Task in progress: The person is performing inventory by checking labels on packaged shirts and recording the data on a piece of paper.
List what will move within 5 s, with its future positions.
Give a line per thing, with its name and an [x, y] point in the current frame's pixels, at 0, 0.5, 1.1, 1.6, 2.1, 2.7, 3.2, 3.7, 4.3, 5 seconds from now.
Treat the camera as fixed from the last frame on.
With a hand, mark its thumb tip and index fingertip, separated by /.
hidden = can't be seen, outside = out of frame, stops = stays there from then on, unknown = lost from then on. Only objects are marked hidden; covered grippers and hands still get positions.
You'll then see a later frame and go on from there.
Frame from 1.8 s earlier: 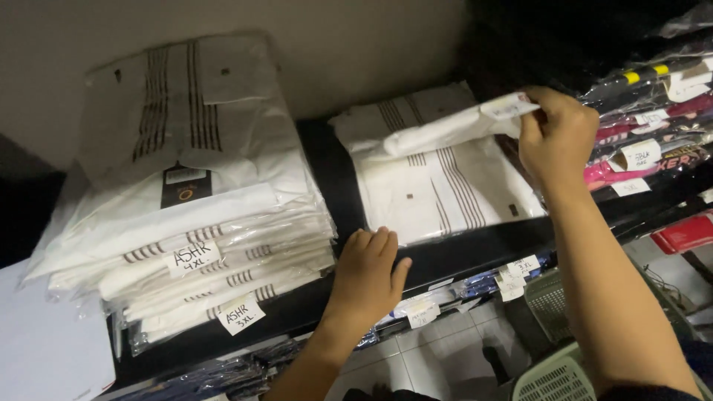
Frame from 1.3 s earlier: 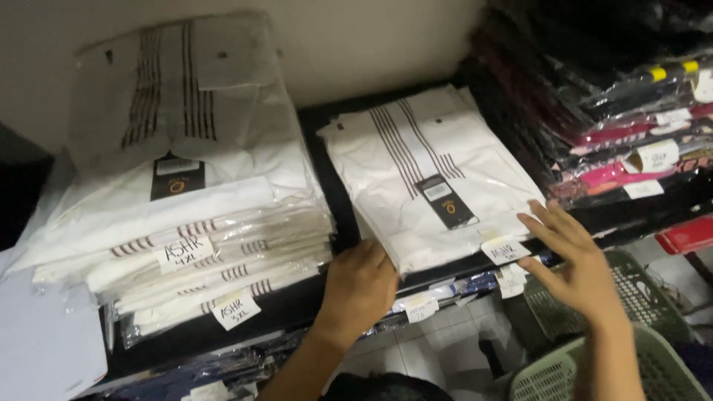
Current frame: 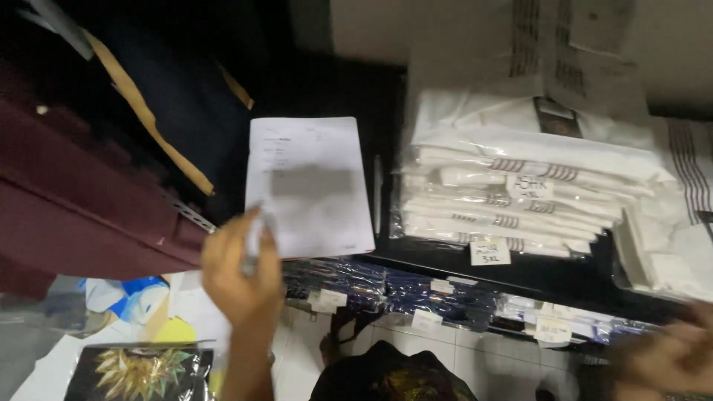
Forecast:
white lined notebook: [309, 187] [305, 196] [297, 266] [320, 275] [342, 294] [343, 276] [340, 274] stops
silver pen: [378, 195] [375, 176] [316, 226] [340, 192] [355, 194] [355, 192] [352, 193] [351, 197] [358, 183] [349, 187]
small metal stapler: [256, 239] [227, 236] hidden hidden hidden hidden hidden hidden hidden hidden
left hand: [272, 232]/[267, 222] [257, 241]/[230, 202] [261, 339]/[249, 256] [257, 321]/[238, 278] [283, 304]/[300, 282] [289, 280]/[308, 264] [287, 279]/[310, 273] [287, 279]/[312, 274] [289, 279]/[310, 266] [289, 280]/[309, 266]
right hand: [638, 311]/[642, 292] [355, 199]/[360, 187] [307, 262]/[297, 210] [328, 213]/[317, 189] [319, 159]/[286, 178] [303, 205]/[311, 205] [298, 202]/[316, 211] [299, 205]/[314, 211] [305, 193]/[318, 202] [294, 201]/[305, 206]

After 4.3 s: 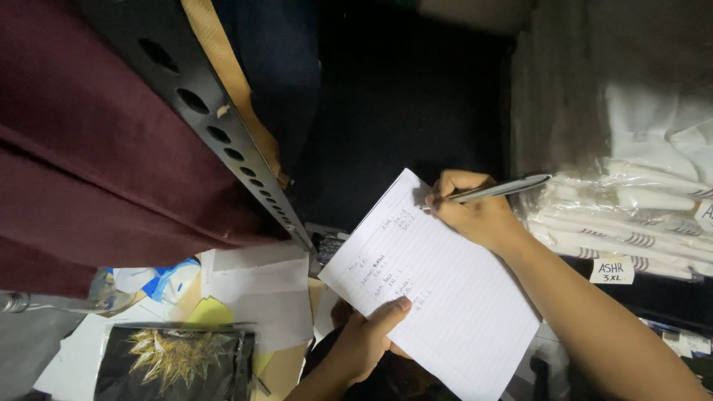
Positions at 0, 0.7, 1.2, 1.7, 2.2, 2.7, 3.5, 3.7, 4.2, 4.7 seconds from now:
white lined notebook: [430, 285] [428, 288] [428, 289] [428, 289] [429, 290] [428, 290] [428, 289] [428, 287] [395, 298] [341, 331]
silver pen: [488, 192] [473, 195] [479, 194] [480, 194] [478, 196] [477, 194] [484, 193] [482, 193] [380, 291] [264, 383]
left hand: [408, 303]/[409, 279] [409, 304]/[410, 279] [408, 305]/[414, 279] [408, 305]/[404, 272] [408, 305]/[404, 272] [408, 306]/[402, 273] [413, 318]/[405, 296] [416, 330]/[403, 293] [370, 336]/[365, 311] [278, 370]/[283, 343]
right hand: [426, 201]/[447, 215] [412, 210]/[424, 217] [418, 209]/[441, 220] [418, 210]/[445, 220] [417, 210]/[443, 221] [417, 208]/[432, 221] [420, 199]/[434, 211] [425, 193]/[423, 200] [408, 276]/[368, 250] [290, 366]/[261, 358]

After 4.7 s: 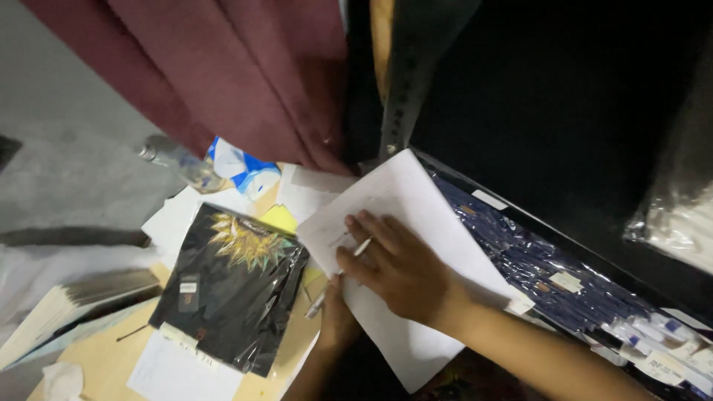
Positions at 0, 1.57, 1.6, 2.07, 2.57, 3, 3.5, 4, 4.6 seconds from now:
right hand: [366, 269]/[342, 253] [556, 341]/[550, 313] [581, 354]/[573, 326] outside outside outside outside unknown

